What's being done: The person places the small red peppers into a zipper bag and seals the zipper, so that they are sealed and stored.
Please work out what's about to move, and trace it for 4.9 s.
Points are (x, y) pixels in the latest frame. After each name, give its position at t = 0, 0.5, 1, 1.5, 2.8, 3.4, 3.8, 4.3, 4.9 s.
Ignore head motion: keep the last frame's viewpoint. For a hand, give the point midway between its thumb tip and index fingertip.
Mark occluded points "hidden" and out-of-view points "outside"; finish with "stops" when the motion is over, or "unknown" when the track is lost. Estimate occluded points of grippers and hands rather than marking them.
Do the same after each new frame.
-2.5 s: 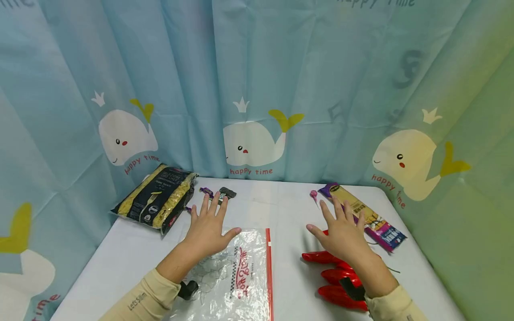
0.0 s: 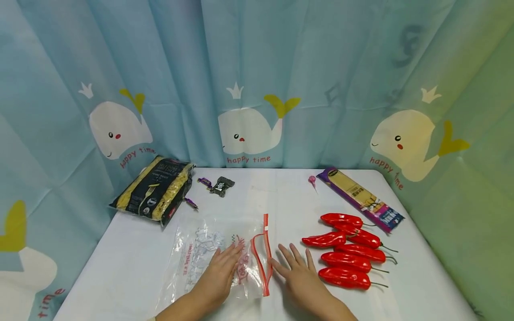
small red pepper: (345, 277) (343, 278) (342, 279) (305, 272) (279, 272) (244, 267) (245, 272) stops
small red pepper: (346, 261) (346, 261) (346, 261) (346, 261) (346, 261) (346, 261) (346, 261) (347, 260) (322, 260)
left hand: (249, 258) (251, 260) (252, 263) (255, 265) stops
right hand: (290, 271) (361, 287) (360, 291) (325, 280) (315, 274) (278, 272) (326, 259) (367, 271) (340, 269)

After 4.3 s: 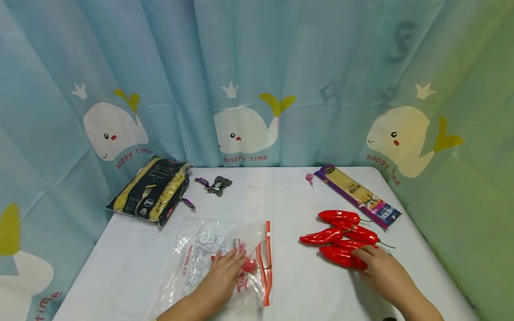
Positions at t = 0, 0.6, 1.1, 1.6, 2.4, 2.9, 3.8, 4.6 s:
small red pepper: (344, 257) (319, 257) (273, 260) (257, 267) (254, 265) (230, 250) (223, 249) (223, 249)
small red pepper: (354, 246) (354, 246) (354, 246) (354, 246) (354, 246) (354, 246) (354, 248) (346, 257)
right hand: (364, 268) (338, 266) (294, 262) (294, 262) (291, 289) (275, 259) (366, 253) (359, 262)

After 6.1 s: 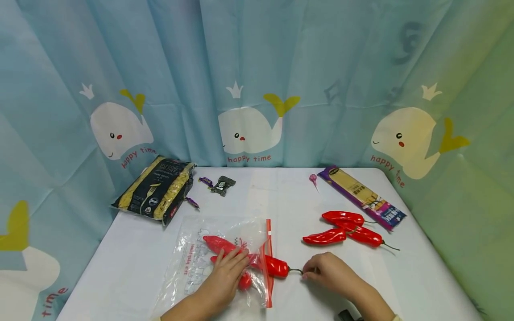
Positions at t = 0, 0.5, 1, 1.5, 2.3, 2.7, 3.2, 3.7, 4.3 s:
small red pepper: (267, 265) (258, 261) (236, 253) stops
small red pepper: (325, 237) (325, 237) (325, 237) (321, 239) (320, 240) (299, 250) (272, 259) (272, 262) (279, 269)
right hand: (312, 277) (300, 270) (278, 263) (316, 239) (331, 244) (311, 255) (284, 262) (291, 265) (312, 291)

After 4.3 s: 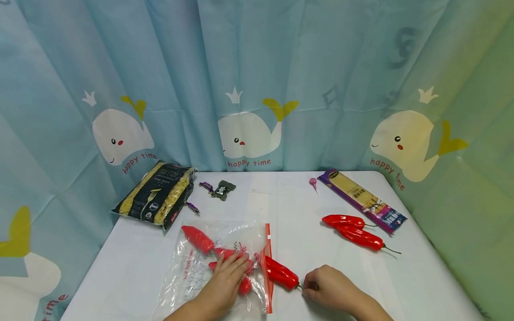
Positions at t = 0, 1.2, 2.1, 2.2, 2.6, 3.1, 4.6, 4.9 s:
small red pepper: (279, 273) (244, 246) (211, 234) stops
small red pepper: (362, 238) (362, 238) (358, 237) (358, 237) (353, 240) (305, 263) (269, 266) (268, 263)
right hand: (313, 295) (287, 263) (372, 243) (374, 244) (369, 249) (321, 268) (306, 296) (302, 293)

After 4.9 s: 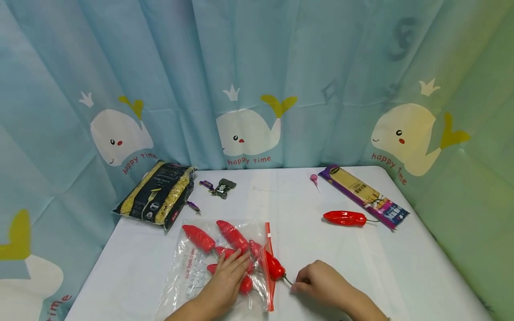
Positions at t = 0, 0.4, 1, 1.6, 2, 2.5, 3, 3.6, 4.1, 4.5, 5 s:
small red pepper: (269, 261) (251, 246) (241, 236) stops
small red pepper: (345, 218) (345, 218) (345, 218) (345, 218) (343, 218) (339, 224) (298, 251) (271, 262) (270, 267) (269, 266) (242, 249)
right hand: (303, 291) (292, 260) (280, 253) (301, 239) (349, 220) (352, 227) (312, 252) (283, 267) (308, 279) (309, 281) (282, 261)

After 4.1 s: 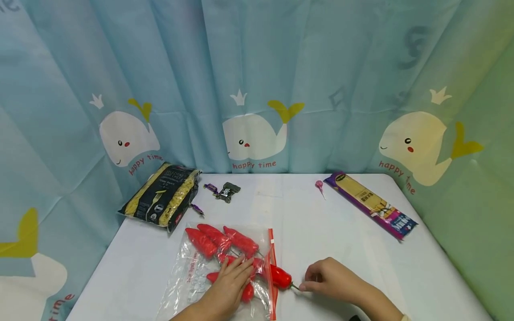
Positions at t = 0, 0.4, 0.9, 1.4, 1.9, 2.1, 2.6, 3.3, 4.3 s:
clear zipper bag with red seal: (221, 273) (221, 273) (220, 273) (222, 274) (224, 276) (225, 273) (234, 271) (282, 246) (258, 254)
small red pepper: (202, 243) (202, 243) (202, 243) (202, 243) (202, 243) (202, 243) (213, 250) hidden hidden
small red pepper: (272, 274) (272, 273) (245, 255) (242, 254) (242, 254) (242, 254) (247, 252) hidden hidden
left hand: (262, 276) (262, 276) (261, 277) (265, 277) (271, 226) (277, 231) (281, 217) (255, 196) (227, 206)
right hand: (311, 288) (312, 290) (285, 268) (286, 271) (302, 267) (309, 271) (315, 263) (329, 209) (274, 224)

